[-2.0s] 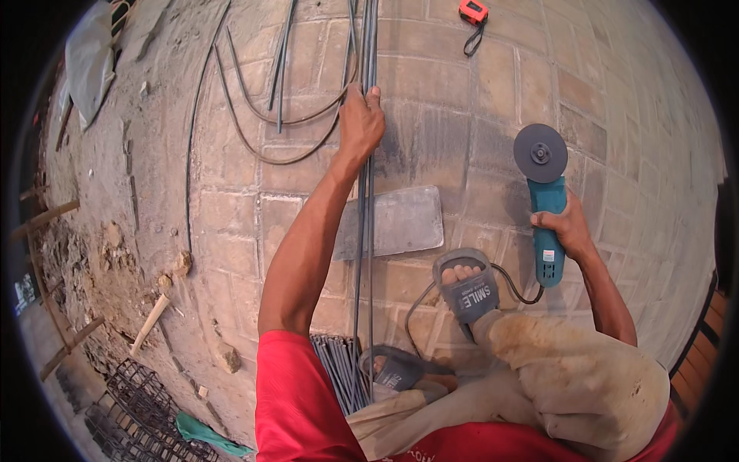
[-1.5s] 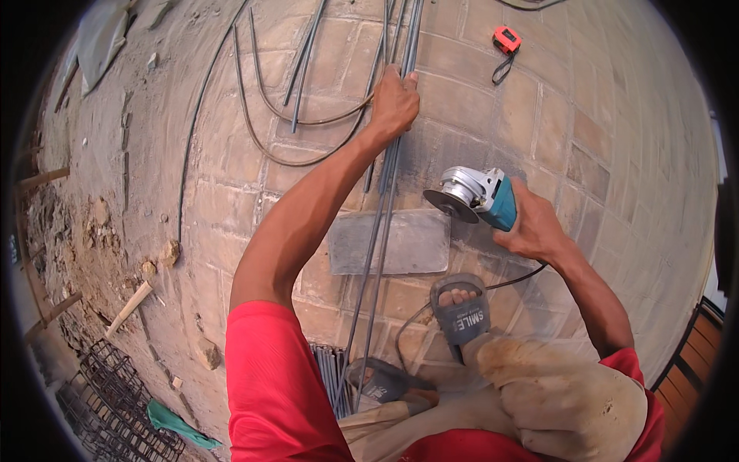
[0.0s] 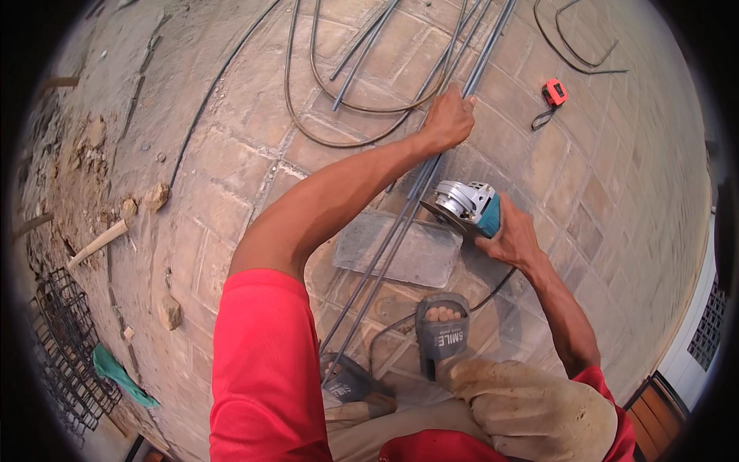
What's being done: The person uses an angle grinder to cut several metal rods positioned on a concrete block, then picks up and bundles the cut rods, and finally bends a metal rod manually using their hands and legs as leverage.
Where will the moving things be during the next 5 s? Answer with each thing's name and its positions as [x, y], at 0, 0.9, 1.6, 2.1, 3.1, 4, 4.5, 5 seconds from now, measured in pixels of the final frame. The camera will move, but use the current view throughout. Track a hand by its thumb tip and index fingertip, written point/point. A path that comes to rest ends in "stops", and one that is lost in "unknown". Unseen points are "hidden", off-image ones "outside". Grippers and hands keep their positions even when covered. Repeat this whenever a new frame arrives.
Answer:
teal angle grinder: [471, 209] [524, 234] [525, 263] [489, 203] [471, 188] [472, 188] [472, 182] [476, 181]
long folded metal rod: [395, 234] [380, 232] [380, 232] [380, 232] [374, 257] [376, 256] [378, 259] [382, 258]
short straight metal rod: [461, 104] [434, 76] [377, 70] stops
left hand: [473, 99]/[458, 95] [440, 73]/[433, 84] [382, 97]/[354, 76] [375, 297]/[340, 271] [357, 290]/[354, 288] [359, 289]/[357, 286] stops
right hand: [480, 239]/[489, 195] [515, 258]/[532, 222] [515, 286]/[536, 255] [497, 237]/[510, 191] [486, 226]/[491, 179] [487, 223]/[494, 173] [486, 216]/[494, 170] [486, 215]/[492, 167]

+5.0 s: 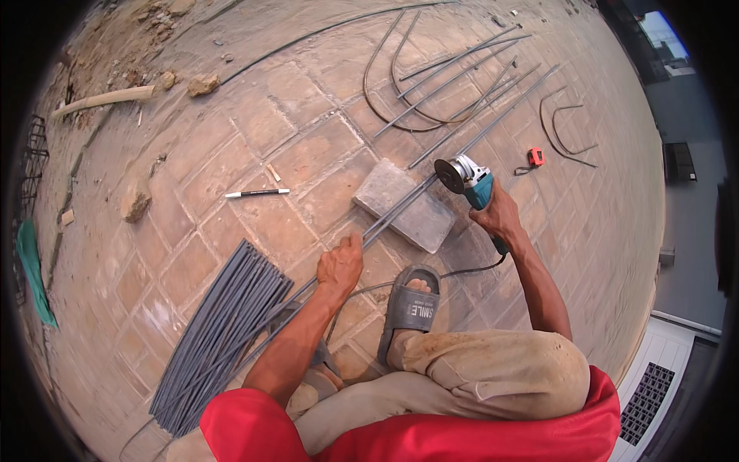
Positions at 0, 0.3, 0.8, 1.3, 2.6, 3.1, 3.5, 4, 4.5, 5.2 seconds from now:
teal angle grinder: [473, 185] [472, 185] [464, 176] [481, 170] [475, 180] [475, 181] [475, 182] [475, 182] [474, 181] hidden
long folded metal rod: [366, 238] [367, 238] [368, 234] [313, 286] [375, 236] [376, 235] [374, 236] [373, 236] [374, 235] hidden
left hand: [352, 249]/[352, 244] [351, 251]/[351, 246] [350, 248]/[348, 242] [371, 239]/[365, 232] [358, 249]/[356, 241] stops
right hand: [475, 211]/[487, 180] [473, 211]/[485, 178] [469, 202]/[478, 175] [486, 192]/[489, 165] [478, 206]/[489, 179] stops

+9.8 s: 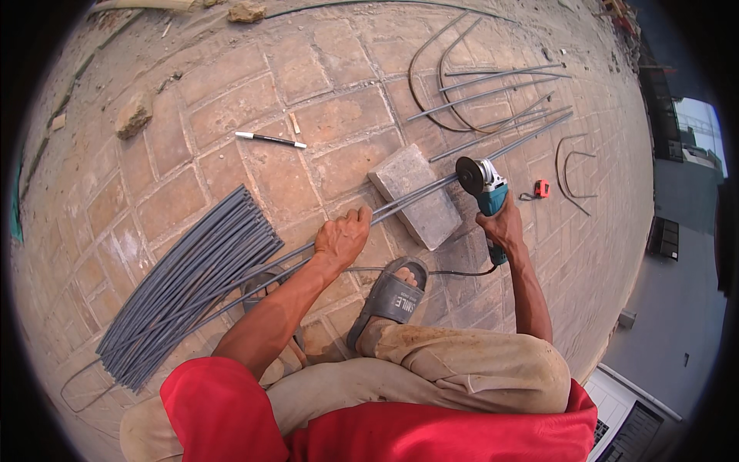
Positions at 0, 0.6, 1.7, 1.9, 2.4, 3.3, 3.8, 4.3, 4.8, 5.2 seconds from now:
teal angle grinder: [490, 189] [489, 195] [517, 232] [516, 264] [494, 297] [497, 309] [498, 300] [493, 293] [496, 298] [496, 299]
long folded metal rod: [371, 217] [371, 218] [359, 222] [343, 227] [314, 231] [416, 144] [394, 180] [364, 186] [408, 179] [409, 153]
left hand: [357, 226]/[357, 216] [356, 224]/[357, 218] [355, 226]/[354, 218] [353, 244]/[340, 225] [318, 240]/[302, 256] [516, 124]/[508, 116] [354, 227]/[361, 158] [317, 237]/[318, 194] [397, 200]/[402, 178] [392, 168]/[396, 159]
right hand: [483, 215]/[500, 192] [481, 219]/[498, 198] [503, 238]/[511, 228] [505, 268]/[509, 262] [485, 299]/[489, 293] [491, 310]/[493, 305] [490, 301]/[491, 296] [485, 293]/[486, 289] [488, 299]/[489, 294] [488, 299]/[490, 294]

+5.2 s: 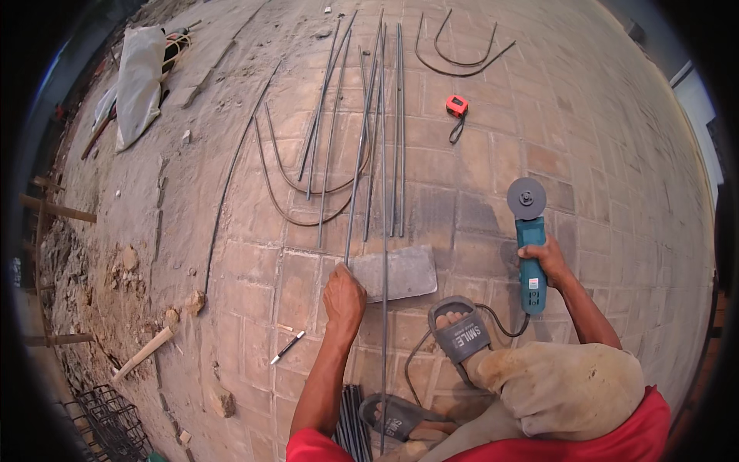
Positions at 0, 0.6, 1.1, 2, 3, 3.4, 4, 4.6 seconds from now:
teal angle grinder: [531, 240] [535, 242] [544, 246] [553, 264] [549, 260] stops
long folded metal rod: [348, 256] [352, 255] [386, 264] [373, 247] [348, 246] [347, 243] [373, 292] [372, 296]
short straight metal rod: [395, 136] [395, 136] [395, 136] [388, 126] [372, 116] [371, 117] [376, 161] [377, 160]
left hand: [351, 281]/[345, 273] [350, 280]/[343, 274] [406, 211]/[398, 209] [398, 148]/[393, 156] [355, 170]/[355, 179] [358, 173]/[359, 181] [379, 168]/[382, 175] [383, 163]/[380, 175]
right hand: [523, 252]/[524, 241] [527, 254]/[527, 243] [536, 255]/[536, 248] [548, 271]/[548, 266] [538, 269]/[538, 263] stops

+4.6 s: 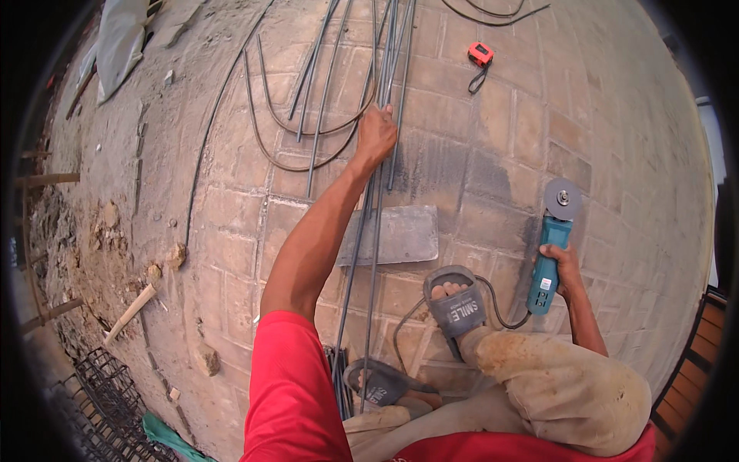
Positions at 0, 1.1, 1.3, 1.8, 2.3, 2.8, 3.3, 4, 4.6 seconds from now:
teal angle grinder: [554, 243] [556, 236] [555, 237] [558, 235] [530, 214] [425, 175] [425, 176] [425, 171] [417, 176]
long folded metal rod: [364, 248] [362, 254] [364, 254] [373, 256] [373, 256] [373, 256] [385, 275] stops
short straight metal rod: [382, 102] [382, 96] [385, 96] [369, 94] [317, 46] stops
left hand: [390, 105]/[384, 119] [390, 96]/[381, 107] [392, 96]/[382, 107] [367, 84]/[374, 100] [302, 196]/[269, 168] [391, 315]/[335, 307] [384, 311]/[334, 304] stops
right hand: [545, 249]/[544, 242] [547, 241]/[546, 238] [547, 242]/[545, 240] [549, 241]/[548, 235] [523, 230]/[524, 210] [454, 209]/[441, 158] [453, 206]/[440, 154] [453, 197]/[445, 154] [451, 197]/[433, 149]

